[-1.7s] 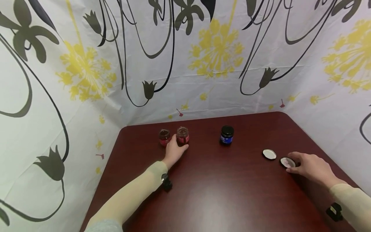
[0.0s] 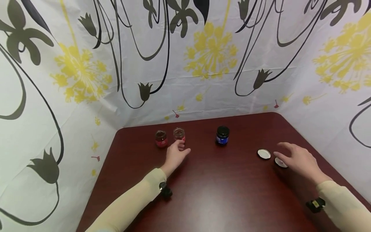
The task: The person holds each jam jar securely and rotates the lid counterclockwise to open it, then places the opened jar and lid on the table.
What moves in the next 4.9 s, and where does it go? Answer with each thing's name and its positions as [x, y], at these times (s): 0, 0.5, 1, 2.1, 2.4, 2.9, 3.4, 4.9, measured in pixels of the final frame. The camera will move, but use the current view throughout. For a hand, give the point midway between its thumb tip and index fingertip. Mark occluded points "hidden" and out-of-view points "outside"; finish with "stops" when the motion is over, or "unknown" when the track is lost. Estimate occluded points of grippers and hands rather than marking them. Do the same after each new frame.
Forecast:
left hand: [191, 145] [200, 144] [205, 140] [218, 139] [220, 139] [225, 139] [227, 140] [221, 137]
right hand: [279, 150] [276, 146] [271, 143] [258, 137] [255, 136] [254, 136] stops

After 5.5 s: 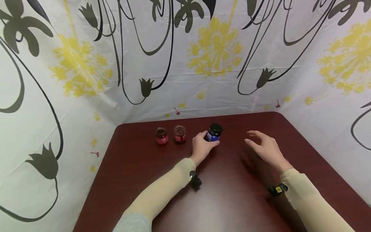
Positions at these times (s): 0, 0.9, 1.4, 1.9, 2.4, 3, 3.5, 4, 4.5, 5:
blue-labeled jam jar: [213, 134] [207, 141] [203, 143] [201, 146] [202, 149] [205, 152] [205, 155] [205, 157] stops
black jar lid with white inside: [216, 128] [212, 134] [208, 137] [208, 139] [209, 142] [212, 146] [212, 149] [212, 150] [213, 151] [213, 154]
left hand: [217, 135] [211, 142] [207, 145] [205, 147] [206, 151] [209, 154] [210, 157] [209, 159] stops
right hand: [250, 136] [244, 137] [235, 138] [229, 140] [225, 142] [223, 143] [221, 144] [219, 145] [216, 148] [214, 149]

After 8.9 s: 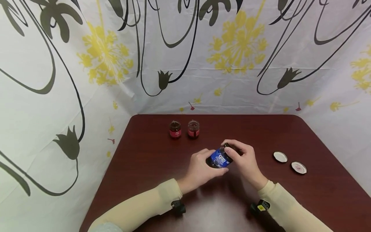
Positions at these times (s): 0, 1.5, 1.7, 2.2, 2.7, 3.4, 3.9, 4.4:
blue-labeled jam jar: [219, 159] [215, 161] [214, 162] stops
black jar lid with white inside: [230, 151] [224, 153] [224, 153] [225, 154] stops
left hand: [228, 162] [223, 164] stops
right hand: [228, 147] [225, 151] [225, 152] [226, 153] [226, 154] stops

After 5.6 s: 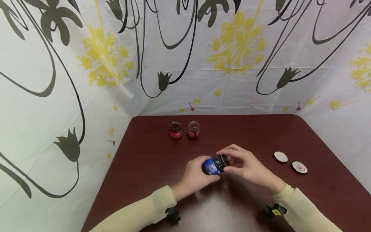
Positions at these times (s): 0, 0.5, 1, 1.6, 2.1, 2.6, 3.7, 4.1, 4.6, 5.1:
blue-labeled jam jar: [213, 166] [213, 167] [211, 167] [208, 164] [206, 162] [203, 159] [196, 149] [193, 145] [190, 143] [188, 141]
black jar lid with white inside: [224, 161] [225, 162] [228, 162] [231, 164] [234, 170] [238, 173] [249, 178] [256, 180] [262, 181] [269, 181]
left hand: [220, 168] [219, 169] [217, 169] [214, 167] [213, 163] [210, 160] [203, 150] [200, 147] [196, 145] [193, 142]
right hand: [224, 162] [227, 163] [229, 163] [232, 165] [236, 170] [241, 174] [256, 182] [264, 184] [270, 186] [276, 186]

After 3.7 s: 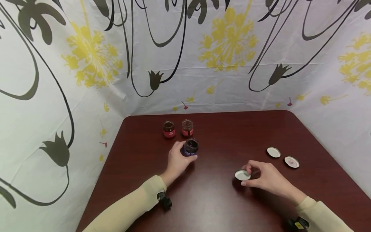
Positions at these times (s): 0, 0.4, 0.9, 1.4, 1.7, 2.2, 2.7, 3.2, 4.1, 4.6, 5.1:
blue-labeled jam jar: [190, 148] [187, 145] [184, 142] [181, 140] [180, 139] stops
black jar lid with white inside: [242, 175] [250, 177] [256, 178] [262, 177] [264, 176] [266, 175] [269, 175] [270, 173] [276, 167] stops
left hand: [196, 149] [194, 146] [190, 144] [187, 141] [185, 139] [184, 139] stops
right hand: [249, 179] [257, 181] [263, 183] [269, 182] [271, 181] [273, 181] [275, 180] [277, 179] [281, 170] [280, 167] [277, 165]

